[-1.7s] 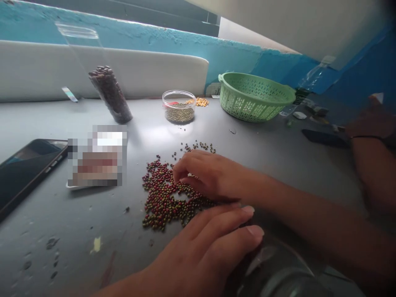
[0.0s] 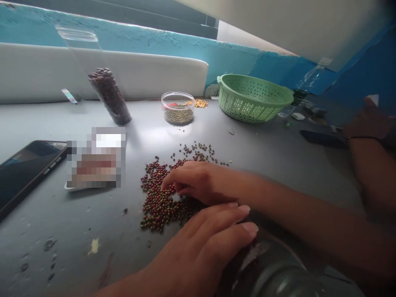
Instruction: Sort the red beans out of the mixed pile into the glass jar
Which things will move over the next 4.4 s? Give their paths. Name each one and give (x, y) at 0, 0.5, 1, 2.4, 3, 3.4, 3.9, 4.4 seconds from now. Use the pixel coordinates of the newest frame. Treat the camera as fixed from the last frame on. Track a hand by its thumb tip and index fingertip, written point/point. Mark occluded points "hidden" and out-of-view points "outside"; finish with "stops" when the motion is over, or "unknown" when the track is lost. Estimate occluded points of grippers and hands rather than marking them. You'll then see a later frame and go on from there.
glass jar: (266, 268) (260, 261) hidden (268, 262) (267, 265) (269, 267) (264, 255) (254, 243)
left hand: (245, 292)/(247, 230) outside/(242, 222) unknown
right hand: (180, 191)/(162, 193) (208, 173)/(200, 163) (243, 217)/(233, 228) (172, 192)/(171, 192) (170, 195)/(171, 193) (169, 193)/(174, 192) (182, 169)/(185, 173) (266, 204)/(245, 208)

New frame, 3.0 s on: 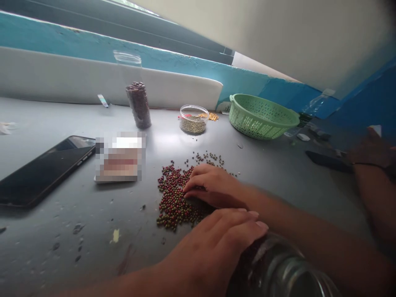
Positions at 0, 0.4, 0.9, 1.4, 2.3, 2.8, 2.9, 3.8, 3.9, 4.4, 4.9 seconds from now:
glass jar: (277, 267) (280, 270) (274, 260) (263, 250) (278, 264) (273, 261) (273, 262) (277, 263) (278, 265) (268, 258) (254, 251)
left hand: outside/(264, 229) outside/(266, 233) (251, 277)/(257, 225) (243, 279)/(246, 212) (255, 282)/(262, 226) (251, 288)/(256, 222) (249, 281)/(256, 222) (255, 291)/(262, 225) (256, 292)/(262, 227) (249, 282)/(256, 224) (231, 248)/(239, 212)
right hand: (183, 197)/(183, 195) (183, 196)/(186, 196) (203, 173)/(204, 177) (285, 201)/(265, 207) (194, 189)/(190, 192) (197, 185)/(189, 186) (198, 183)/(190, 187) (196, 193)/(193, 199) (194, 192)/(193, 198) (208, 164)/(215, 162) (221, 157)/(215, 152)

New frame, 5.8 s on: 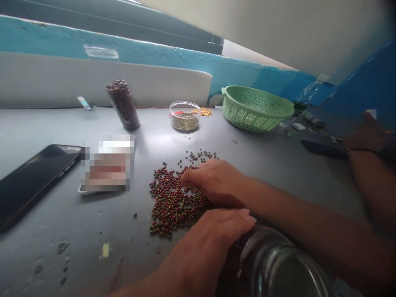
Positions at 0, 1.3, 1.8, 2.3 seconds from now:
left hand: (254, 295)/(253, 225) outside/(253, 218) outside/(250, 219) (248, 294)/(250, 216)
right hand: (187, 183)/(181, 182) (189, 191)/(186, 184) (187, 189)/(189, 186) (188, 189)/(191, 185)

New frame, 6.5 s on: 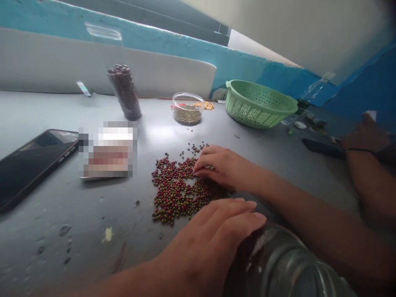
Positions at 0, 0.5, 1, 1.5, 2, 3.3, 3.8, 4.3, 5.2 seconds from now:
glass jar: (280, 262) (280, 262) (280, 261) (262, 251) (268, 247) (271, 251) (263, 241) (270, 246) (269, 246)
left hand: outside/(262, 221) outside/(265, 222) outside/(262, 221) (257, 282)/(250, 211) outside/(244, 199) outside/(249, 200) (248, 281)/(244, 200) (253, 291)/(247, 203) outside/(244, 199)
right hand: (197, 171)/(195, 174) (196, 174)/(196, 176) (195, 173)/(197, 174) (296, 272)/(305, 279) (202, 170)/(201, 172) (199, 174)/(201, 174) (306, 250)/(290, 259) (197, 170)/(196, 172) (207, 162)/(209, 166)

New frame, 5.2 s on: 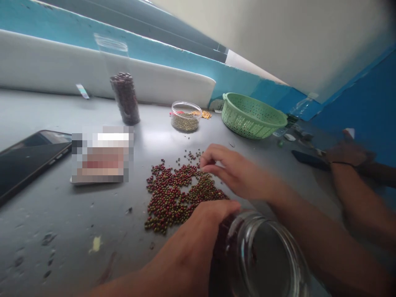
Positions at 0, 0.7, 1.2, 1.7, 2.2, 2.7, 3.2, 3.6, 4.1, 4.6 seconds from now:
glass jar: (260, 255) (256, 246) (261, 249) (259, 250) (258, 250) (258, 252) (258, 245) (265, 252) stops
left hand: outside/(237, 208) (239, 282)/(236, 207) (244, 293)/(240, 209) outside/(237, 207) outside/(237, 206) outside/(239, 208) (240, 287)/(239, 209) (245, 283)/(248, 214) (246, 279)/(251, 215) (248, 288)/(248, 213)
right hand: (203, 170)/(205, 174) (204, 177)/(207, 174) (190, 179)/(190, 181) (189, 176)/(191, 177) (191, 178)/(192, 179) (200, 172)/(201, 175) (246, 187)/(235, 194) (180, 192)/(178, 191) stops

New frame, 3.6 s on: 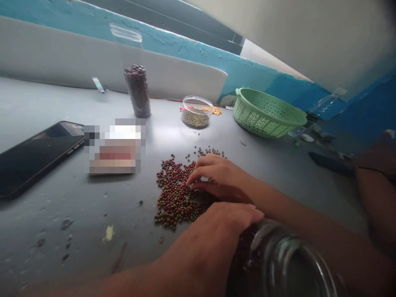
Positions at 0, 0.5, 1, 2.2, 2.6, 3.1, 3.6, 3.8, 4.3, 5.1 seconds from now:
glass jar: (283, 261) (283, 262) (283, 262) (277, 272) (289, 283) (287, 278) (269, 257) (274, 258) (289, 275) (291, 277)
left hand: (259, 290)/(264, 217) (261, 287)/(268, 219) (263, 296)/(264, 216) outside/(255, 219) outside/(271, 233) outside/(270, 232) outside/(246, 207) outside/(251, 210) outside/(277, 234) outside/(278, 233)
right hand: (189, 187)/(187, 186) (185, 188)/(185, 188) (186, 187)/(187, 186) (194, 184)/(193, 185) (191, 191)/(192, 191) (195, 185)/(198, 188) unknown

